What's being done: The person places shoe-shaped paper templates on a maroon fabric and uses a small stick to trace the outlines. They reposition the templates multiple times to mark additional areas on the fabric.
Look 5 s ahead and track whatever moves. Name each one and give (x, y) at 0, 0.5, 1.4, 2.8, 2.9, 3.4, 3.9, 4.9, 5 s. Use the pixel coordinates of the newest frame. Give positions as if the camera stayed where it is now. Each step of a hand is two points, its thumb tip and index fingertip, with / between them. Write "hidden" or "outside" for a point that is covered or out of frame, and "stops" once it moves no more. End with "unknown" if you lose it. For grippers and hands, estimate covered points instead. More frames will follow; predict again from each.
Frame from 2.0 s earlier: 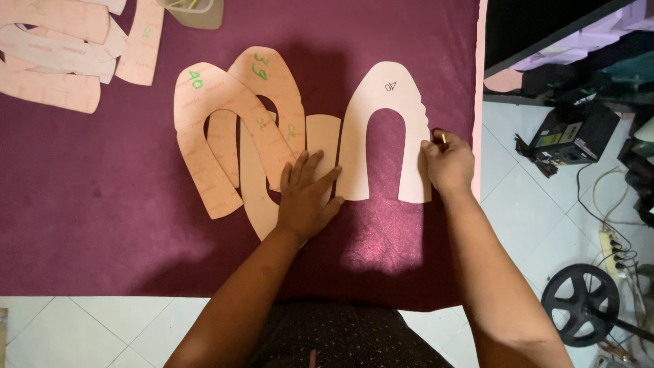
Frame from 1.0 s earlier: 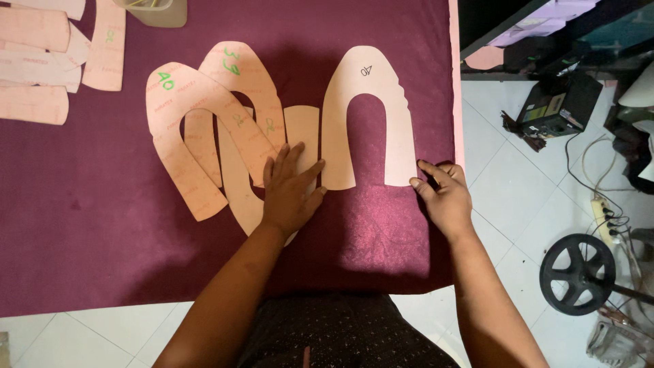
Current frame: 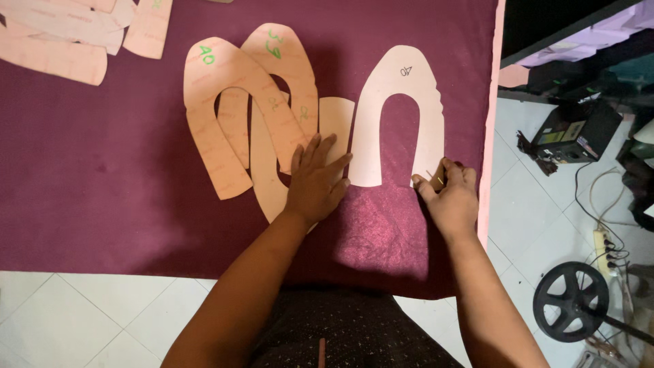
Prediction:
small yellow stick: (436, 179) (433, 174) (437, 176) (453, 197) (452, 197) (407, 147) (354, 180) stops
left hand: (346, 183)/(349, 157) (345, 183)/(349, 157) (348, 185)/(349, 154) (403, 183)/(386, 135) (405, 186)/(384, 137) (415, 182)/(398, 146) (410, 183)/(420, 153) (401, 162)/(389, 145) (392, 156)/(386, 140)
right hand: (413, 180)/(447, 161) (407, 180)/(449, 163) (407, 182)/(444, 161) (433, 193)/(439, 178) (432, 194)/(439, 180) (423, 137)/(408, 136) (362, 178)/(364, 178) (367, 162)/(361, 162) (359, 164)/(356, 165)

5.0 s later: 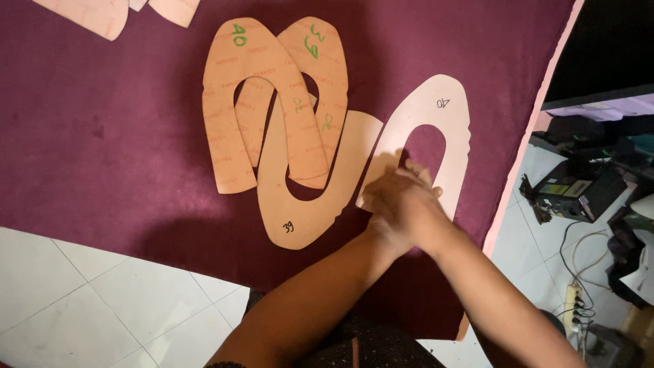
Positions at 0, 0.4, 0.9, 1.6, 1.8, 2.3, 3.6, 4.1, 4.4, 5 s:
small yellow stick: (362, 201) (362, 201) (380, 161) (406, 103) (435, 76) (412, 96) (470, 86) (476, 119) (475, 128) (475, 139)
left hand: (404, 183)/(403, 168) (404, 180)/(400, 168) (430, 209)/(426, 189) (424, 218)/(436, 176) stops
right hand: (372, 188)/(368, 188) (376, 195)/(373, 194) (387, 153)/(388, 156) (423, 95)/(422, 95) (437, 72)/(438, 76) (422, 93)/(427, 87) (484, 82)/(480, 85) (489, 117)/(486, 118) (489, 127)/(485, 129) (491, 135)/(486, 136)

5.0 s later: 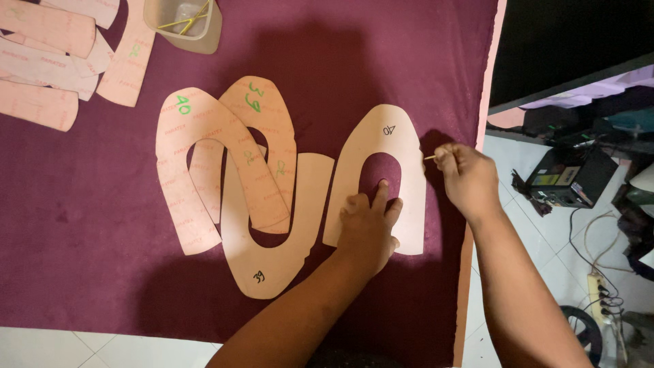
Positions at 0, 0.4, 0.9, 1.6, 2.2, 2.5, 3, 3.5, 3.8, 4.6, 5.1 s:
small yellow stick: (430, 157) (430, 164) (433, 176) (428, 136) (432, 219) (434, 193) (429, 247) (429, 258) (395, 256) (406, 259) (395, 257)
right hand: (443, 152)/(441, 152) (442, 161)/(440, 161) (443, 175)/(442, 176) (432, 129)/(431, 133) (443, 216)/(439, 216) (445, 194)/(439, 195) (442, 254)/(438, 252) (440, 264)/(437, 261) (401, 266)/(401, 260) (412, 263)/(415, 259) (402, 267)/(403, 262)

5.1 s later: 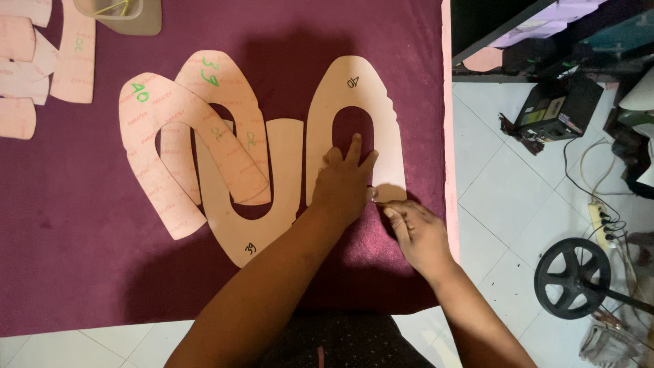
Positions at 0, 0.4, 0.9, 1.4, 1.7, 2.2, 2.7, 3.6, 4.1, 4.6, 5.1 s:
small yellow stick: (381, 204) (405, 204) (401, 204) (381, 200) (376, 199) (379, 197) hidden hidden (362, 96) (336, 124) (343, 160)
left hand: (373, 195)/(374, 152) (373, 195)/(374, 153) (373, 195)/(374, 152) (357, 184)/(366, 152) (333, 177)/(331, 145) (332, 178)/(332, 157) (330, 171)/(331, 161) (326, 173)/(329, 162) stops
right hand: (389, 212)/(390, 208) (414, 204)/(416, 202) (407, 205)/(411, 204) (388, 203)/(390, 198) (384, 196)/(385, 192) (382, 200)/(385, 195) (383, 133)/(387, 134) (374, 101)/(378, 100) (362, 92)/(362, 89) (344, 125)/(340, 123) (350, 159)/(346, 156)

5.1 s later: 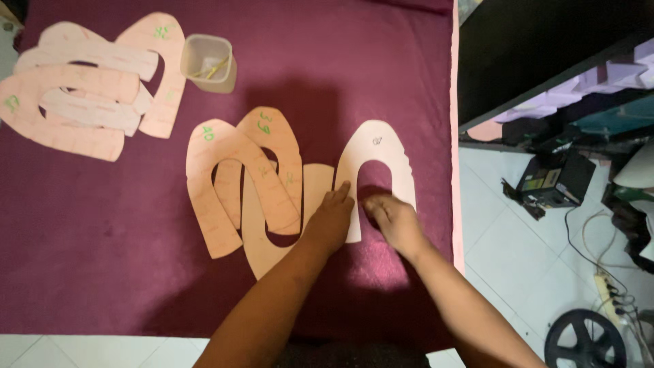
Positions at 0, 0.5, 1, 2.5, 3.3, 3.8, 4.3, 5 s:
small yellow stick: (364, 206) (367, 237) (372, 160) (351, 245) (339, 242) (339, 242) (352, 240) (370, 238)
left hand: (344, 214)/(351, 204) (347, 221)/(351, 205) (342, 218)/(351, 203) (342, 225)/(353, 204) stops
right hand: (370, 206)/(366, 203) (376, 237)/(372, 236) (376, 151)/(371, 153) (357, 250)/(356, 244) (344, 245)/(343, 240) (344, 246)/(345, 240) (342, 245)/(342, 239) (376, 239)/(378, 236)

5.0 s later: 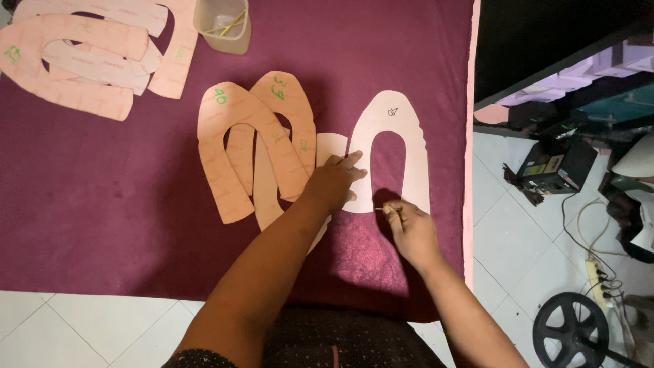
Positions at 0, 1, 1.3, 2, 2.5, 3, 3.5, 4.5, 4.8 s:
small yellow stick: (380, 209) (427, 187) (434, 196) (367, 214) (352, 207) (349, 218) hidden hidden hidden
peach U-shaped template marked 40 in green: (237, 116) (237, 116) (237, 116) (237, 116) (237, 113) (240, 111) (86, 103) (22, 137) (22, 137)
peach U-shaped template marked 39 in green: (281, 105) (281, 105) (281, 105) (281, 105) (281, 105) (281, 105) (278, 105) (207, 132) (212, 144)
left hand: (352, 199)/(365, 174) (351, 205)/(360, 175) (318, 240)/(304, 198) (249, 198)/(224, 179) (250, 178)/(206, 159) (248, 175)/(201, 139) (102, 163)/(104, 162) (134, 193)/(135, 180) (133, 192)/(122, 180)
right hand: (386, 209)/(388, 207) (425, 189)/(423, 188) (425, 201)/(438, 186) (351, 215)/(348, 212) (337, 209)/(334, 206) (335, 211)/(338, 200) (297, 200)/(324, 186) (258, 218)/(257, 216) (331, 220)/(328, 216)

